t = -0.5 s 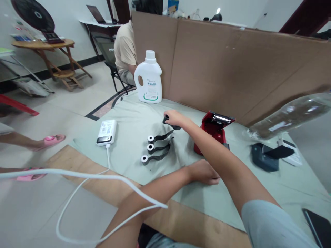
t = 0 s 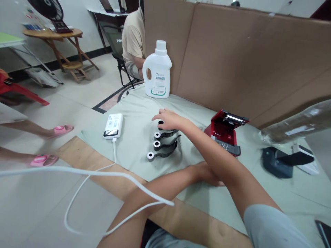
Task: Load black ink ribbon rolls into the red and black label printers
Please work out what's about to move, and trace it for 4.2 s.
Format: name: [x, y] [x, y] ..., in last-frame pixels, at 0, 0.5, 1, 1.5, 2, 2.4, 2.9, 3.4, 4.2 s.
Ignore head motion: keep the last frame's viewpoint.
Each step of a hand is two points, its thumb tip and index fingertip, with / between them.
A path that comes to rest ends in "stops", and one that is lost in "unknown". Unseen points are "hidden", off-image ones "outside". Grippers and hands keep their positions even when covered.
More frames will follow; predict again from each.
red and black label printer: [224, 133] [224, 133] [224, 133] [224, 133] [224, 133] [224, 133] [225, 139] stops
black ribbon roll with white core: [158, 136] [164, 122] [236, 139] [241, 144] [223, 135] [223, 139] hidden hidden hidden
left hand: [228, 183]/[239, 170] [225, 183]/[229, 181] [227, 180]/[219, 179] [230, 172]/[222, 158] [223, 153]/[224, 149] [226, 148]/[224, 148] [228, 150]/[227, 151] [216, 134]/[214, 132] [224, 141]/[223, 148]
right hand: [160, 126]/[153, 122] [170, 126]/[166, 121] [239, 146]/[237, 137] [248, 150]/[244, 141] [228, 135]/[222, 132] [232, 134]/[229, 134] [239, 137]/[240, 133] [237, 140]/[236, 134] [239, 142]/[236, 135]

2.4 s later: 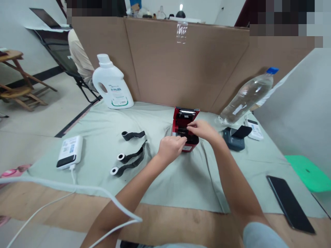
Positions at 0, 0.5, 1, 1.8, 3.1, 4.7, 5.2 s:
red and black label printer: [185, 128] [185, 132] [184, 133] [185, 133] [185, 134] [119, 113] [122, 113]
left hand: [184, 140]/[184, 141] [185, 142]/[186, 143] [175, 130]/[174, 128] [182, 135]/[184, 141] [177, 133]/[179, 128] unknown
right hand: [190, 126]/[188, 127] [195, 127]/[196, 123] [195, 130]/[195, 124] [195, 131]/[194, 126] [195, 132]/[193, 129] [121, 122]/[125, 110] [186, 129]/[191, 124]

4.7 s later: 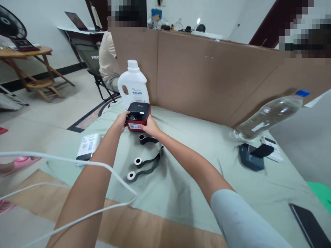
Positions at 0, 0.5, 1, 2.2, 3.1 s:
small black label printer: [252, 157] [252, 157] [249, 155] [199, 159] [201, 157]
right hand: [139, 125]/[144, 114] [204, 141]/[209, 136] [240, 155]/[253, 154] [191, 168]/[210, 154] [213, 159]/[209, 148]

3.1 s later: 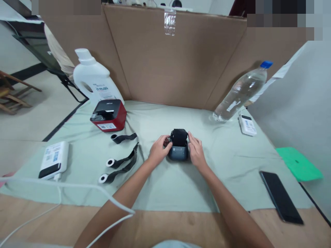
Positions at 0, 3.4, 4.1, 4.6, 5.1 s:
black ribbon roll with white core: [104, 179] [146, 146] [179, 140] [178, 140] [178, 147]
right hand: [189, 145]/[186, 135] [146, 145]/[148, 141] [184, 137]/[185, 136] [183, 137]/[184, 133] [183, 141]/[182, 140]

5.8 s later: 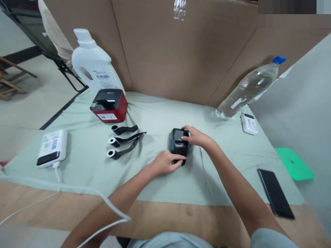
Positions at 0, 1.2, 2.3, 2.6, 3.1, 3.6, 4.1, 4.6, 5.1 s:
red and black label printer: [109, 105] [109, 105] [119, 97] [177, 122] [188, 134] [188, 133] [189, 133] [186, 133] [185, 134]
small black label printer: [178, 143] [233, 137] [236, 137] stops
black ribbon roll with white core: hidden hidden hidden hidden hidden hidden [188, 135] [185, 130] [184, 128]
left hand: [179, 161]/[185, 159] [176, 163]/[182, 164] [108, 99]/[113, 101] [163, 119]/[164, 127] [176, 135]/[175, 135] [178, 136]/[170, 139] [179, 136]/[170, 139] [172, 138]/[168, 146] [172, 138]/[169, 146]
right hand: [182, 138]/[181, 131] [228, 130]/[239, 124] [115, 110]/[124, 87] [174, 134]/[190, 114] [185, 150]/[200, 132] [185, 150]/[200, 132] [191, 149]/[201, 132] [189, 129]/[182, 127] [187, 129]/[181, 126]

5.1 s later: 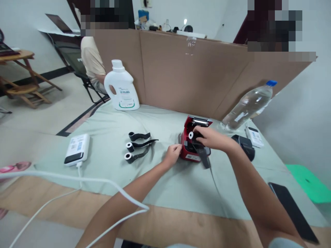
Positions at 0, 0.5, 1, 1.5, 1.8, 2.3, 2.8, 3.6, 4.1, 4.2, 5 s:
black ribbon roll with white core: [193, 136] [143, 117] [142, 120] [141, 124] stops
black ribbon roll with white core: [130, 147] [130, 147] [130, 147] [146, 131] [211, 134] [202, 166] [196, 152] [195, 137] [194, 140] [193, 141] [199, 151]
right hand: [196, 137]/[191, 135] [146, 117]/[141, 116] [128, 133]/[124, 131] [151, 134]/[147, 129] [214, 135]/[206, 136] [202, 160]/[188, 159] [201, 159]/[198, 151] [198, 138]/[197, 136] [197, 140]/[195, 137] [197, 141]/[195, 138] [207, 141]/[207, 134]

